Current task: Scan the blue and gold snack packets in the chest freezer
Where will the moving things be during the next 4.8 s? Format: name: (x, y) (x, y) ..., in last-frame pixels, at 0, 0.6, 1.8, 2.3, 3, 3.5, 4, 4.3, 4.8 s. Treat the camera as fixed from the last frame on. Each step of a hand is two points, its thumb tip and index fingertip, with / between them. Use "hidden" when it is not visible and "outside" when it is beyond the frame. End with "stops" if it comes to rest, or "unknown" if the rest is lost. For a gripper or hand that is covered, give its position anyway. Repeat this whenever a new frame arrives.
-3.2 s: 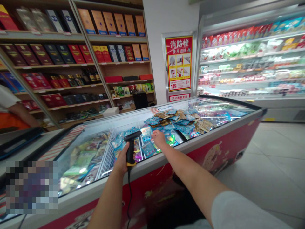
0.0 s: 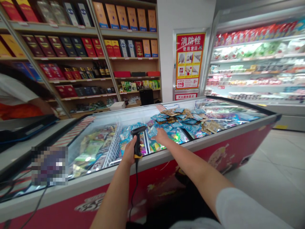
black and yellow barcode scanner: (137, 140) (137, 140) (137, 140) (136, 140) (135, 139) (134, 141) (117, 147) stops
blue snack packet: (152, 132) (153, 128) (153, 128) (153, 128) (165, 131) hidden hidden hidden hidden
blue snack packet: hidden hidden hidden hidden hidden hidden (134, 139) (133, 137) (143, 129)
left hand: (136, 136)/(141, 143) (136, 136)/(141, 143) (136, 136)/(141, 143) (135, 135)/(141, 143) (135, 135)/(139, 142) (133, 135)/(137, 140) (117, 141)/(122, 147) stops
right hand: (151, 139)/(153, 133) (155, 130)/(154, 126) (157, 130)/(155, 129) (156, 131)/(157, 126) (167, 130)/(168, 128) (170, 128)/(168, 129) (134, 138)/(141, 137) (133, 142)/(138, 134) (143, 131)/(145, 127)

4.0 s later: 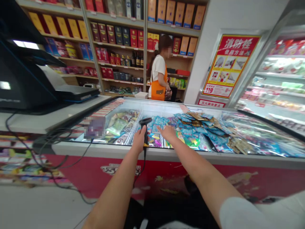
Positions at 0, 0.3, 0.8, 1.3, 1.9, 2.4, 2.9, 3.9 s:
black and yellow barcode scanner: (144, 130) (145, 130) (145, 130) (145, 130) (151, 131) stops
blue snack packet: (156, 128) (156, 127) (167, 122) (161, 124) (165, 123) (165, 123) (165, 123) hidden
left hand: (146, 125)/(148, 132) (147, 126)/(147, 133) (147, 126)/(148, 133) (146, 126)/(148, 133) (152, 126)/(154, 131) stops
right hand: (157, 128)/(163, 129) (154, 131)/(160, 125) (167, 124)/(168, 121) (163, 128)/(162, 126) (168, 127)/(168, 123) (168, 127)/(168, 123) (168, 127)/(168, 123) (192, 130)/(192, 130)

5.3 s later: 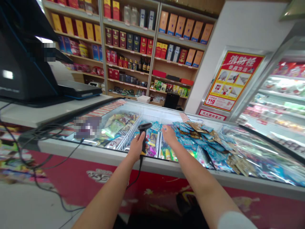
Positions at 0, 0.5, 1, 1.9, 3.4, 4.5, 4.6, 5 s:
black and yellow barcode scanner: (143, 135) (144, 137) (145, 136) (155, 139) (154, 139) stops
blue snack packet: (156, 126) (156, 125) (165, 129) (169, 130) (170, 130) (172, 134) (179, 135) hidden
left hand: (145, 132)/(146, 139) (146, 133)/(146, 140) (147, 132)/(147, 139) (158, 134)/(157, 141) (156, 135)/(156, 142) stops
right hand: (163, 129)/(162, 127) (156, 130)/(159, 123) (165, 131)/(167, 131) (169, 134)/(170, 131) (171, 135)/(173, 132) (173, 136)/(175, 134) (181, 137)/(184, 137) (190, 139)/(196, 141)

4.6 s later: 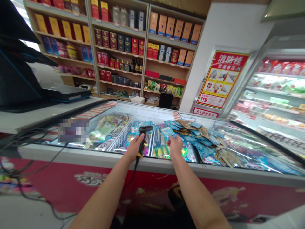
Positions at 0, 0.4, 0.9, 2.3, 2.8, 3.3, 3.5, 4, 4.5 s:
blue snack packet: hidden hidden hidden hidden (150, 135) (158, 132) (157, 131) (159, 129) (160, 129)
right hand: (170, 135)/(173, 135) (179, 136)/(185, 138) (180, 135)/(183, 138) (153, 135)/(152, 129) (152, 141)/(155, 133) (159, 136)/(160, 137) (158, 136)/(159, 138) (161, 135)/(160, 136) (162, 135)/(162, 136)

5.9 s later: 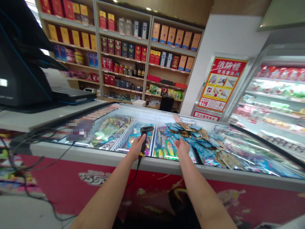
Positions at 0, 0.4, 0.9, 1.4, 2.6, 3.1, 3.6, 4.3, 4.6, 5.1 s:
black and yellow barcode scanner: (144, 138) (143, 137) (131, 135) (131, 134) (140, 137) stops
blue snack packet: hidden hidden hidden (140, 133) (157, 134) (158, 131) (159, 131) (161, 130) (160, 133) (160, 133)
left hand: (146, 134)/(146, 141) (145, 134)/(146, 141) (131, 131)/(134, 138) (131, 132)/(135, 139) (141, 132)/(143, 141) (143, 133)/(144, 141) (143, 133)/(144, 140) (142, 131)/(143, 140) stops
right hand: (181, 135)/(181, 140) (171, 136)/(170, 142) (149, 135)/(148, 134) (138, 134)/(142, 130) (156, 137)/(158, 133) (160, 135)/(159, 133) (161, 135)/(161, 133) (162, 135)/(164, 130) (171, 132)/(171, 130) (174, 134)/(174, 132)

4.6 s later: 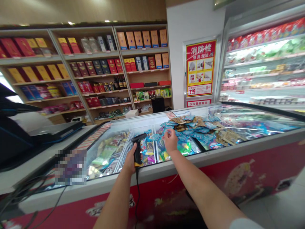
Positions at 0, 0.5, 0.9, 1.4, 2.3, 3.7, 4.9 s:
blue snack packet: (156, 137) (156, 137) (156, 137) (154, 139) (154, 135) (158, 134) (172, 127)
right hand: (166, 132)/(166, 130) (171, 132)/(170, 130) (158, 139)/(155, 136) (157, 143)/(156, 142) (161, 142)/(156, 141) (163, 140)/(158, 134) (177, 133)/(176, 129)

